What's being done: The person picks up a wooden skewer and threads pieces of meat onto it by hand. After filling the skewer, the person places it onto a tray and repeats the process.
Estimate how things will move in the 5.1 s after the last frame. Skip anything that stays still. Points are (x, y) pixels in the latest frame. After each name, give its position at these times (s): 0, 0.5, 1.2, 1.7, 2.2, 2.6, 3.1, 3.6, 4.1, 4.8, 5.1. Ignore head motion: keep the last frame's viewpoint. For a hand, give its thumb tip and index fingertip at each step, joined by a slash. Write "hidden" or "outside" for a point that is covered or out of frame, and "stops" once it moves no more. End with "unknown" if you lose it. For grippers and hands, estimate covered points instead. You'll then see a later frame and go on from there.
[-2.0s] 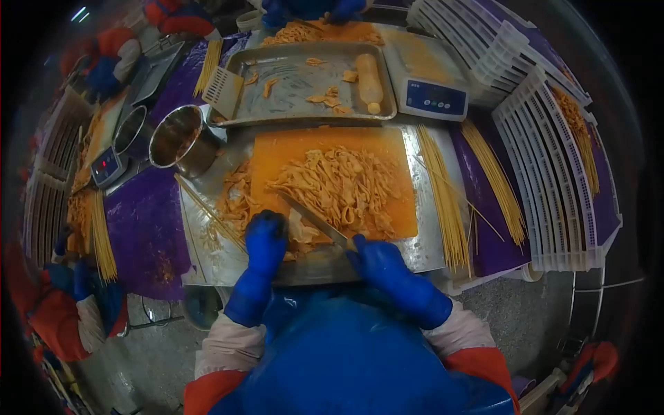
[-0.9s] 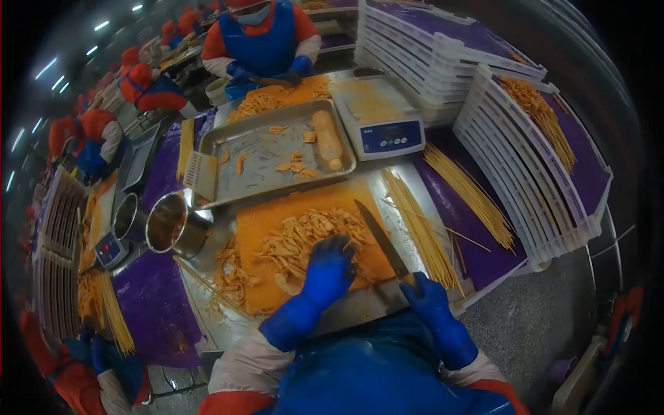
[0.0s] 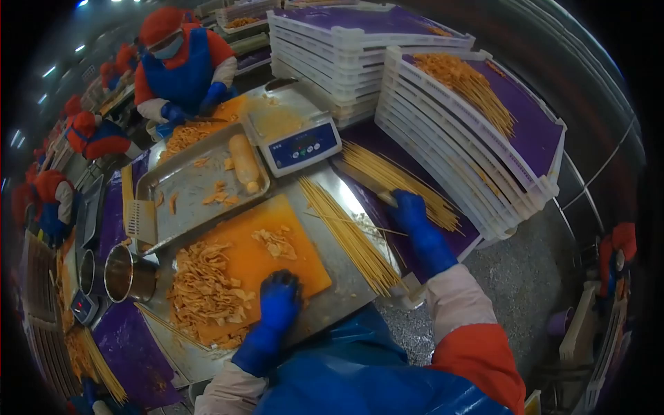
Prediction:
pile of sliced meat strips: (205, 287) (198, 284) (195, 279) stops
wooden skewer: hidden hidden hidden (338, 292) (330, 289) (334, 281) (357, 293) (332, 299) stops
marinated meat strip: hidden hidden hidden hidden hidden hidden (273, 252) (262, 284) (272, 279) (268, 283) (268, 292)
left hand: (300, 289)/(296, 279) (241, 279)/(236, 272) (246, 287)/(243, 276) (256, 292)/(253, 283) (207, 278)/(204, 277) (272, 270)/(272, 266) (272, 266)/(271, 258) (265, 288)/(260, 284) (269, 285)/(269, 282) (256, 291)/(257, 282) (256, 295)/(259, 285)
right hand: (387, 207)/(393, 198) (367, 234)/(369, 233) (359, 257)/(352, 250) (344, 285)/(343, 283) (334, 295)/(329, 287) (336, 288)/(332, 279) (346, 291)/(342, 284) (310, 296)/(301, 287) (306, 293)/(297, 283) (305, 296)/(296, 287) (312, 304)/(299, 296)

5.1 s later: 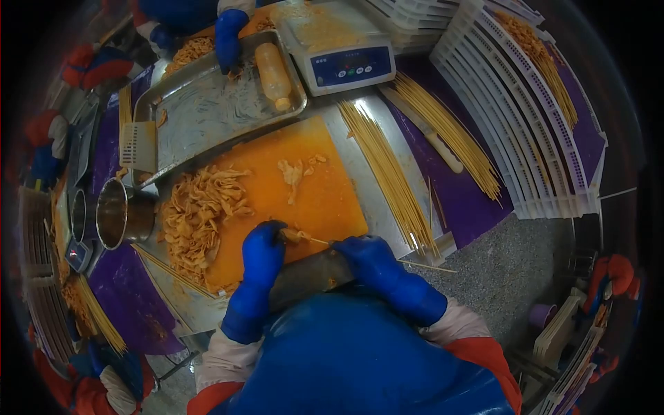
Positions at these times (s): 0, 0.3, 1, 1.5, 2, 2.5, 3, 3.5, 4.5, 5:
wooden skewer: (367, 253) (355, 254) (361, 260) (361, 264) (355, 274) (365, 268) (392, 259) (382, 261) (390, 259) (394, 265)
marinated meat strip: (293, 236) (288, 233) (293, 254) (291, 246) (288, 246) (317, 251) (366, 246) (350, 248) (351, 248) (361, 248)
marinated meat strip: hidden hidden hidden hidden hidden (268, 231) (276, 222) (291, 229) (300, 232) (301, 227)
left hand: (277, 238)/(283, 226) (274, 236)/(275, 227) (278, 247)/(282, 246) (272, 245)/(272, 240) (275, 248)/(278, 239) (309, 250)/(309, 246) (273, 240)/(272, 237) (296, 247)/(296, 243) (298, 236)/(299, 228) (300, 233)/(297, 229)
right hand: (347, 256)/(333, 246) (332, 250)/(322, 239) (353, 265)/(338, 258) (340, 268)/(330, 257) (330, 274)/(317, 262) (337, 264)/(330, 253) (386, 262)/(382, 251) (370, 259)/(364, 249) (377, 261)/(366, 250) (379, 263)/(373, 252)

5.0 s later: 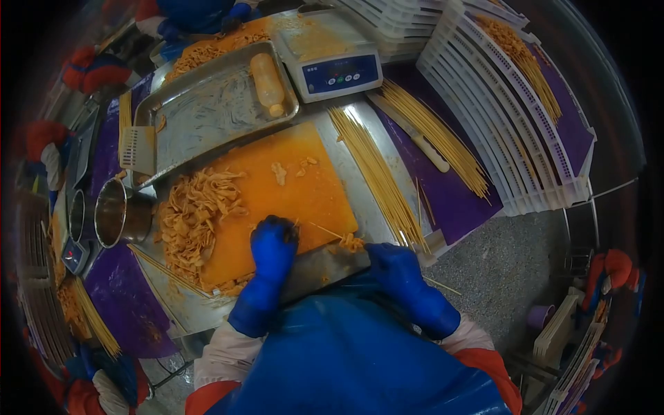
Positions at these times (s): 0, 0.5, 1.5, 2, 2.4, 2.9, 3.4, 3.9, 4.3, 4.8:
wooden skewer: (384, 258) (373, 257) (371, 252) (376, 261) (363, 264) (362, 262) (359, 267) (363, 267) (357, 264) (351, 262)
marinated meat strip: (351, 243) (339, 243) (344, 248) (332, 249) (332, 252) (338, 256) (334, 260) (326, 251) (323, 252) (317, 252)
marinated meat strip: (294, 225) (293, 226) (294, 236) (293, 239) (284, 234) (299, 246) (295, 250) (296, 241) (292, 241) (287, 240)
left hand: (293, 230)/(290, 227) (292, 230)/(288, 227) (292, 237)/(300, 232) (285, 244)/(295, 229) (280, 229)/(290, 220) (286, 242)/(290, 238) (280, 241)/(284, 235) (279, 236)/(281, 230) (274, 233)/(277, 226) (268, 238)/(269, 233)
right hand: (369, 257)/(362, 247) (361, 255)/(354, 246) (370, 258)/(362, 247) (355, 262)/(346, 252) (352, 263)/(346, 253) (363, 267)/(353, 257) (359, 270)/(350, 258) (349, 268)/(341, 254) (346, 267)/(338, 255) (342, 264)/(333, 255)

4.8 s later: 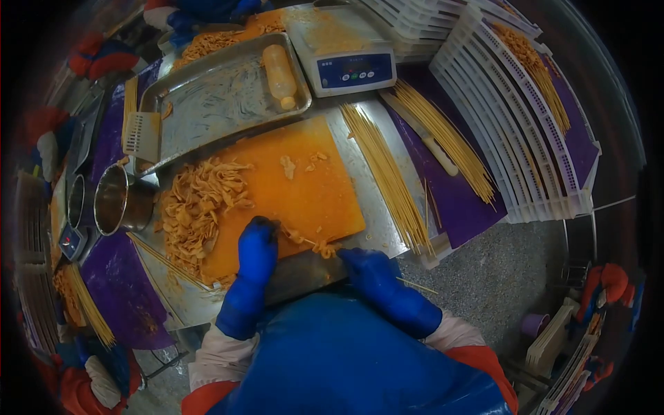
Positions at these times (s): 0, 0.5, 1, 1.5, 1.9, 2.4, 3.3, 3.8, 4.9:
wooden skewer: (358, 261) (343, 252) (349, 250) (352, 248) (350, 243) (349, 258) (373, 63) (367, 70) (337, 194)
marinated meat strip: (324, 249) (303, 238) (316, 240) (321, 238) (313, 236) (309, 246) (349, 45) (350, 47) (314, 174)
marinated meat strip: (294, 236) (285, 230) (295, 233) (299, 234) (290, 235) (292, 240) (336, 31) (340, 31) (299, 161)
left hand: (274, 232)/(275, 228) (262, 231)/(266, 221) (262, 240)/(264, 232) (263, 235)/(265, 226) (263, 238)/(270, 227) (278, 244)/(282, 231) (260, 214)/(260, 206) (262, 216)/(263, 205) (292, 175)/(288, 168)
right hand: (349, 263)/(340, 254) (322, 246)/(314, 237) (338, 251)/(329, 243) (342, 248)/(333, 240) (339, 249)/(327, 244) (345, 264)/(338, 253) (372, 56)/(372, 59) (381, 64)/(390, 60) (390, 159)/(393, 163)

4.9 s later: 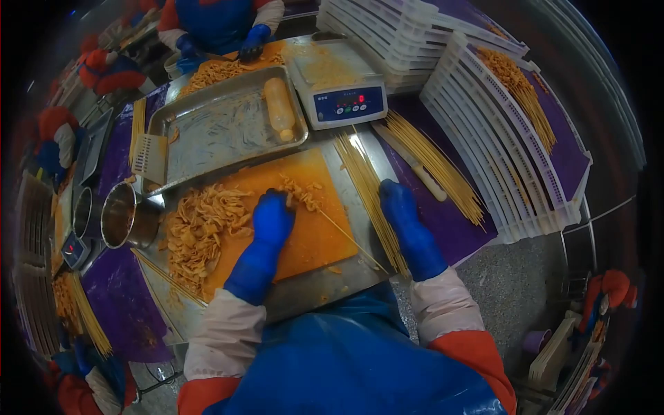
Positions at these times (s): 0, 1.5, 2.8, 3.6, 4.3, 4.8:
wooden skewer: hidden (355, 275) (349, 272) (344, 278) stops
left hand: (290, 203)/(286, 197) (278, 262)/(283, 254) (275, 268)/(279, 258) (265, 261)/(266, 251) (266, 262)/(265, 259) (265, 261)/(266, 257)
right hand: (381, 187)/(383, 191) (335, 272)/(328, 265) (330, 274)/(319, 270) (323, 275)/(316, 268) (307, 265)/(302, 261) (308, 275)/(301, 270)

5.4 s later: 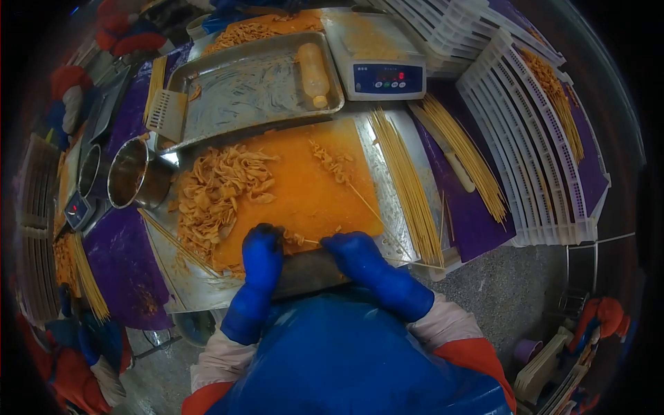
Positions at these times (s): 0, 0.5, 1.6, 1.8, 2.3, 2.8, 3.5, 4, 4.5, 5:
wooden skewer: (363, 253) (358, 265) (350, 271) (347, 274) (349, 262) (349, 260) (362, 252) (363, 255) (364, 255) (352, 262)
marinated meat strip: (293, 239) (290, 236) (287, 247) (284, 245) (284, 245) (282, 246) (328, 236) (336, 245) (329, 247) (323, 249)
left hand: (279, 240)/(280, 232) (280, 241)/(284, 229) (268, 248)/(273, 234) (267, 246)/(270, 236) (261, 245)/(264, 234) (267, 246)/(268, 236) (266, 213)/(266, 205) (277, 229)/(279, 220) stops
right hand: (334, 251)/(322, 245) (321, 254)/(313, 245) (319, 261)/(311, 253) (315, 264)/(306, 255) (317, 261)/(307, 253) (344, 267)/(335, 258) (352, 253)/(344, 242) (360, 260)/(353, 250) (352, 262)/(348, 253) (341, 268)/(338, 259)

